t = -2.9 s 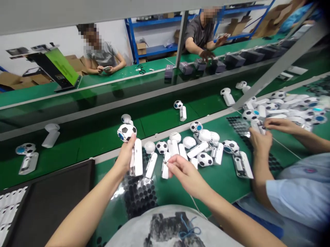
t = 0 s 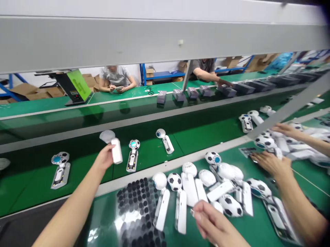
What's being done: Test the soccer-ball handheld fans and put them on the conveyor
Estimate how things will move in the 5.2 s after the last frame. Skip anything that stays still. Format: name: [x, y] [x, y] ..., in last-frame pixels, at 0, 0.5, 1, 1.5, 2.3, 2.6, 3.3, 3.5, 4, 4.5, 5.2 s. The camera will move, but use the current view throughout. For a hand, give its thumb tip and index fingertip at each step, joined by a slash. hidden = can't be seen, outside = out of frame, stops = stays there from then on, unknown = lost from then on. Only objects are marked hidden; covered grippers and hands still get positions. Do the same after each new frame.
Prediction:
soccer-ball handheld fan: [113, 147] outside outside outside [123, 164] [124, 158] [170, 145] stops
soccer-ball handheld fan: [60, 169] [60, 169] [60, 169] [60, 169] [60, 169] [60, 169] [112, 165] [129, 185] hidden outside [107, 166]
white charging cable: [193, 213] [189, 230] outside outside [195, 225] [195, 218] [197, 234] [194, 241] outside outside [193, 226]
left hand: [116, 145]/[118, 144] [187, 206]/[181, 200] [207, 236]/[196, 212] [194, 234]/[185, 212] [128, 155]/[126, 156] [126, 151]/[122, 152] [117, 154]/[116, 156] [132, 165]/[135, 168] [191, 228]/[184, 207] [194, 238]/[184, 211] [117, 158]/[114, 157]
right hand: [192, 210]/[195, 222] [192, 234]/[192, 238] outside outside [195, 220]/[201, 232] [196, 216]/[201, 228] [199, 231]/[201, 240] [196, 242]/outside outside outside [194, 224]/[195, 233]

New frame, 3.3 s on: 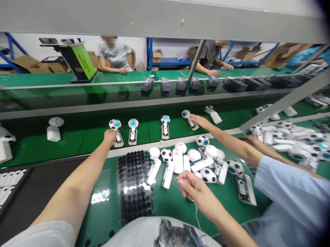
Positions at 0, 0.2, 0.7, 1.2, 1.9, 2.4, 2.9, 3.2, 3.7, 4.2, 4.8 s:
soccer-ball handheld fan: [117, 133] [131, 142] [174, 193] [172, 196] [112, 132] [119, 127] stops
soccer-ball handheld fan: [54, 129] [54, 129] [54, 129] [54, 129] [54, 129] [83, 125] [94, 118] [134, 135] [170, 177] [182, 185] [179, 186]
white charging cable: [177, 179] [174, 181] [172, 190] [171, 195] [176, 177] [177, 173] [179, 168] [177, 173] [181, 186] [181, 188] [181, 194]
left hand: [120, 128]/[119, 129] [133, 135]/[135, 138] [173, 172]/[171, 162] [174, 180]/[170, 167] [121, 130]/[118, 130] [87, 119]/[82, 122] [99, 123]/[100, 118] [127, 130]/[137, 130] [164, 161]/[171, 160] [183, 175]/[180, 170] [184, 178]/[181, 173]
right hand: [179, 176]/[180, 183] [175, 181]/[175, 185] [173, 190]/[173, 194] [170, 194]/[173, 200] [177, 174]/[176, 182] unknown

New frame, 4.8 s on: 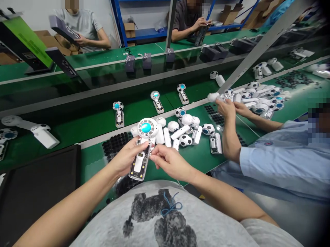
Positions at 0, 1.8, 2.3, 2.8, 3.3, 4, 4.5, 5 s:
soccer-ball handheld fan: [143, 148] [105, 117] stops
soccer-ball handheld fan: [44, 135] [80, 117] [114, 148] [122, 159] [128, 158] [95, 115] [111, 109] [111, 109]
soccer-ball handheld fan: [16, 123] [16, 123] [16, 123] [16, 123] [16, 123] [16, 123] [72, 104] [91, 104]
white charging cable: [151, 156] hidden [140, 152] [142, 161] [143, 162] [150, 149] [153, 143] [155, 138]
left hand: [151, 143]/[151, 141] [88, 119]/[91, 117] [138, 135]/[137, 140] [149, 145]/[145, 145] [150, 150]/[147, 150] [107, 113]/[105, 114] [82, 99]/[82, 101] [91, 99]/[101, 101]

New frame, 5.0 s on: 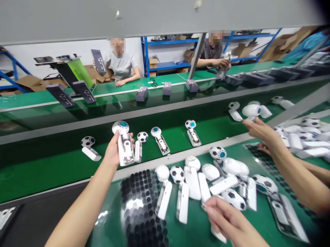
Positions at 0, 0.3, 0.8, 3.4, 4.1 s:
soccer-ball handheld fan: [124, 143] [166, 199] outside [133, 146] [133, 146]
soccer-ball handheld fan: [90, 148] [90, 148] [90, 148] [131, 138] [180, 210]
white charging cable: [204, 206] [192, 207] outside [202, 205] [196, 222]
left hand: [121, 132]/[130, 134] [158, 165]/[170, 168] [181, 211]/[198, 223] [135, 137]/[132, 137] [184, 184]/[182, 190]
right hand: [205, 205]/[207, 219] [196, 212]/[195, 217] outside [205, 201]/[206, 215] [199, 224]/[198, 230]

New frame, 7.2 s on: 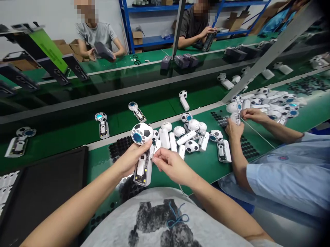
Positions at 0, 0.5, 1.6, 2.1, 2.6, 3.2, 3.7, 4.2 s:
soccer-ball handheld fan: [143, 153] [154, 170] [66, 139] [94, 129] stops
soccer-ball handheld fan: [20, 141] [20, 141] [20, 141] [20, 141] [49, 124] [116, 161] [146, 170] [146, 173]
white charging cable: [153, 158] [167, 178] hidden hidden [133, 161] [129, 174] [157, 180] [154, 187]
left hand: [153, 140]/[156, 142] [169, 162]/[163, 151] [63, 130]/[63, 135] [78, 127]/[71, 128] [62, 121]/[59, 123] [112, 137]/[126, 145] [161, 158]/[160, 151] [160, 168]/[157, 161]
right hand: [154, 159]/[155, 163] [167, 177]/[169, 182] unknown

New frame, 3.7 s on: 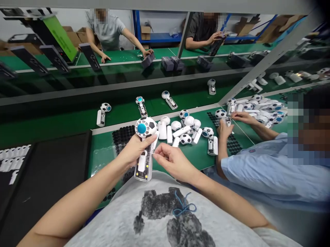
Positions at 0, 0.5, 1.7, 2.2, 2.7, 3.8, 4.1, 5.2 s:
soccer-ball handheld fan: [145, 148] [142, 154] [107, 107] stops
soccer-ball handheld fan: [143, 136] [143, 136] [143, 136] [143, 131] [166, 146] [149, 154] [148, 158] [78, 115]
white charging cable: [153, 154] [150, 160] [164, 157] [183, 155] [178, 161] [158, 161] [156, 167] [154, 157]
left hand: [158, 136]/[157, 133] [156, 144]/[155, 141] [96, 107]/[97, 107] [147, 136]/[145, 130] [161, 162]/[163, 148] [155, 144]/[156, 140] [157, 149]/[157, 144] [83, 111]/[83, 114]
right hand: [156, 155]/[157, 159] [151, 161]/[152, 166] [163, 154]/[167, 164] [183, 154]/[185, 159] [167, 147]/[171, 131] [161, 163]/[161, 164] [156, 166]/[158, 168] unknown

